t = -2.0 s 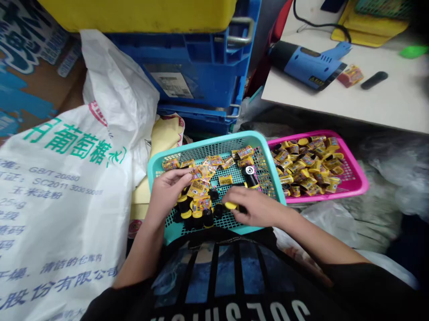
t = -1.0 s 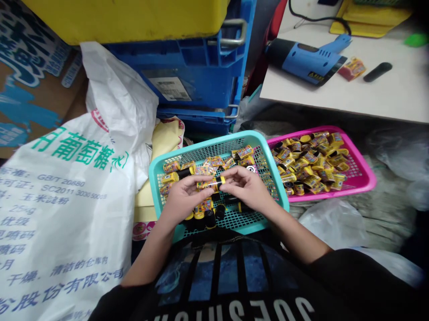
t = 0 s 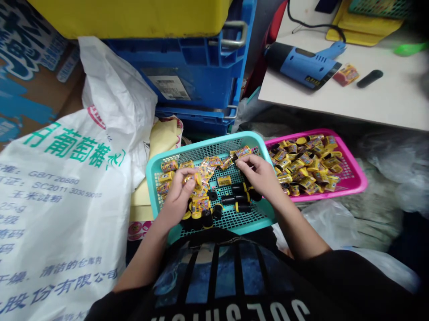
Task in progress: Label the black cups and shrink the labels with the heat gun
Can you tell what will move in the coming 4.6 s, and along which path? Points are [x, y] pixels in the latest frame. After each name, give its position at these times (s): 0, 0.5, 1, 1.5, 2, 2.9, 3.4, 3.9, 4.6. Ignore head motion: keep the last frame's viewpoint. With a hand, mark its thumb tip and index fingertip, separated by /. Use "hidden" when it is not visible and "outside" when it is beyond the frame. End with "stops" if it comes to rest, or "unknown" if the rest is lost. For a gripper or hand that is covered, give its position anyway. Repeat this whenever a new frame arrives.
black cup with yellow lid: hidden hidden hidden hidden [239, 205] [215, 173] [207, 180] [204, 184] [190, 173]
yellow printed label sleeve: hidden [198, 171] [201, 169] [203, 167] [199, 171] [203, 177] [200, 180] [200, 185] [189, 173]
left hand: [193, 179]/[196, 172] [184, 165]/[181, 153] [198, 171]/[195, 168] [207, 171]/[196, 157] [200, 172]/[197, 167] [197, 171]/[200, 169] [210, 186]/[207, 174] [212, 190]/[206, 179] [195, 172]/[197, 166]
right hand: [234, 163]/[233, 167] [200, 176]/[201, 168] [200, 174]/[202, 173] [208, 160]/[217, 172] [240, 208]/[238, 207] [218, 176]/[216, 167] [213, 175]/[201, 169] [211, 181]/[203, 177] [202, 183]/[203, 182]

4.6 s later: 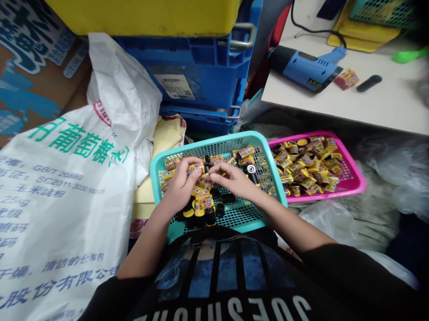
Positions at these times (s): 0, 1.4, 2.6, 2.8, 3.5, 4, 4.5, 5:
black cup with yellow lid: hidden [241, 176] [219, 174] [211, 180] [214, 180] [196, 174] [179, 180] hidden
yellow printed label sleeve: hidden [205, 174] [211, 177] [206, 180] [210, 180] [192, 175] [177, 181] hidden
yellow printed label sleeve: hidden hidden hidden hidden hidden hidden [203, 188] [198, 174]
left hand: [201, 169]/[203, 163] [202, 173]/[201, 172] [211, 177]/[212, 170] [217, 185]/[214, 173] [223, 188]/[218, 175] [194, 173]/[197, 166] [186, 176]/[188, 172] [199, 176]/[196, 165]
right hand: [207, 180]/[207, 179] [240, 182]/[240, 177] [222, 180]/[223, 168] [222, 179]/[217, 172] [223, 175]/[213, 170] [224, 163]/[219, 170] [204, 192]/[207, 194] [248, 202]/[243, 195]

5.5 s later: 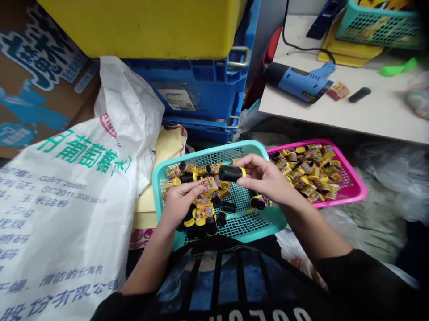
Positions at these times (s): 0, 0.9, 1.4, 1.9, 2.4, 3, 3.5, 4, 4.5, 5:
black cup with yellow lid: [232, 174] [212, 184] [208, 190] [206, 198] [205, 204] [164, 187] hidden hidden hidden hidden
yellow printed label sleeve: [208, 185] [200, 187] [205, 192] [205, 196] [204, 202] [170, 186] hidden hidden hidden hidden
black cup with yellow lid: hidden hidden hidden hidden hidden hidden hidden [197, 218] [208, 184] [208, 187]
yellow printed label sleeve: hidden hidden hidden hidden hidden [206, 198] [195, 193] [178, 191] [189, 190] [199, 192]
left hand: [205, 186]/[205, 181] [213, 193]/[208, 179] [220, 199]/[214, 186] [216, 202]/[213, 187] [218, 206]/[216, 193] [183, 182]/[183, 173] [193, 190]/[186, 176] [174, 187]/[176, 187] [185, 188]/[189, 186] [198, 187]/[201, 183]
right hand: [237, 184]/[233, 167] [216, 194]/[218, 178] [221, 189]/[208, 183] [219, 191]/[205, 185] [217, 197]/[206, 188] [204, 209]/[207, 208] [203, 190]/[207, 195] [200, 222]/[198, 222] [213, 190]/[213, 178] [213, 193]/[211, 182]

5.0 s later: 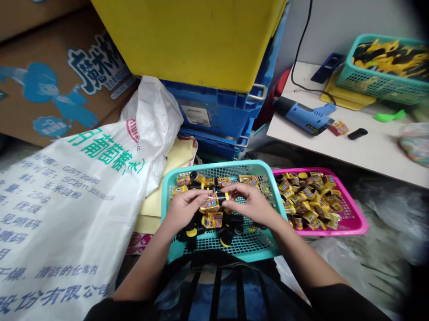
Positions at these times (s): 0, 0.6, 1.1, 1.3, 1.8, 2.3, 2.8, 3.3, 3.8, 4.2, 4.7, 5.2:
black cup with yellow lid: [218, 198] [213, 205] [197, 196] [194, 191] hidden hidden hidden hidden hidden hidden hidden hidden
yellow printed label sleeve: [209, 202] [209, 205] [194, 197] [194, 191] hidden hidden hidden hidden hidden hidden hidden hidden
black cup with yellow lid: hidden hidden hidden hidden hidden [259, 212] [247, 197] [232, 200] [220, 204] [217, 204] [221, 198] [223, 201]
left hand: [209, 197]/[212, 193] [222, 211]/[219, 198] [206, 198]/[204, 191] [202, 196]/[201, 185] [217, 209]/[209, 190] [218, 202]/[216, 201] [212, 199]/[212, 196] [216, 200]/[216, 197] [224, 211]/[222, 200] [225, 209]/[221, 198] [221, 206]/[220, 191] [218, 207]/[217, 195]
right hand: [223, 204]/[221, 194] [219, 201]/[210, 195] [216, 205]/[221, 206] [214, 221]/[215, 214] [216, 205]/[221, 209] [257, 222]/[254, 220] [252, 202]/[254, 190] [234, 198]/[234, 196] [229, 199]/[219, 195] [227, 199]/[218, 199] [228, 205]/[226, 189] [227, 207]/[228, 196]

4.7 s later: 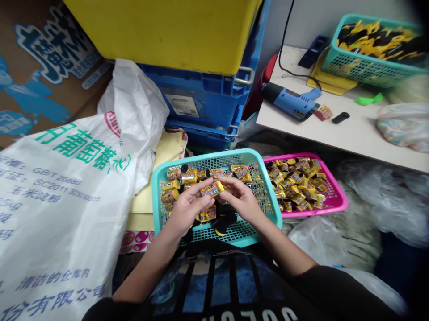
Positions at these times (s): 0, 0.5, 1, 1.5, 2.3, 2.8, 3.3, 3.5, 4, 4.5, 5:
black cup with yellow lid: hidden hidden [253, 191] [253, 191] [249, 190] [247, 189] [229, 187] [221, 188] [213, 189] [215, 197] [220, 196]
left hand: [213, 196]/[212, 182] [210, 198]/[208, 186] [216, 195]/[209, 186] [217, 197]/[215, 187] [213, 197]/[206, 177] [208, 187]/[207, 186] [206, 190]/[205, 185] [204, 188]/[205, 184] [215, 196]/[211, 184] [222, 202]/[218, 191] [213, 193]/[212, 183]
right hand: [220, 195]/[217, 179] [219, 196]/[219, 186] [226, 182]/[214, 178] [219, 188]/[210, 187] [212, 191]/[214, 198] [245, 202]/[244, 198] [236, 189]/[234, 179] [228, 185]/[225, 182] [218, 193]/[218, 183] [220, 191]/[208, 187] [220, 203]/[214, 187]

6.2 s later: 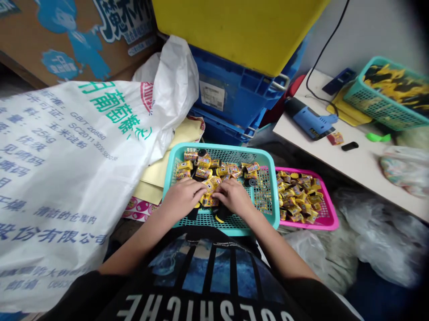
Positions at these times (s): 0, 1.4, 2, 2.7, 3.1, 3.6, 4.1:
black cup with yellow lid: hidden [235, 158] [222, 171] [211, 172] [212, 178] [212, 170] [215, 174]
yellow printed label sleeve: [210, 189] [208, 165] [209, 171] [201, 170] [204, 174] [203, 167] [207, 171]
left hand: [205, 190]/[207, 190] [210, 160]/[209, 162] [208, 166]/[212, 165] [209, 172]/[209, 167] [211, 177]/[210, 171] [212, 170]/[208, 165] [216, 178]/[212, 168]
right hand: [212, 196]/[217, 193] [236, 165]/[239, 153] [221, 176]/[219, 164] [215, 177]/[212, 168] [218, 175]/[215, 173] [228, 169]/[224, 167] [222, 171]/[213, 161]

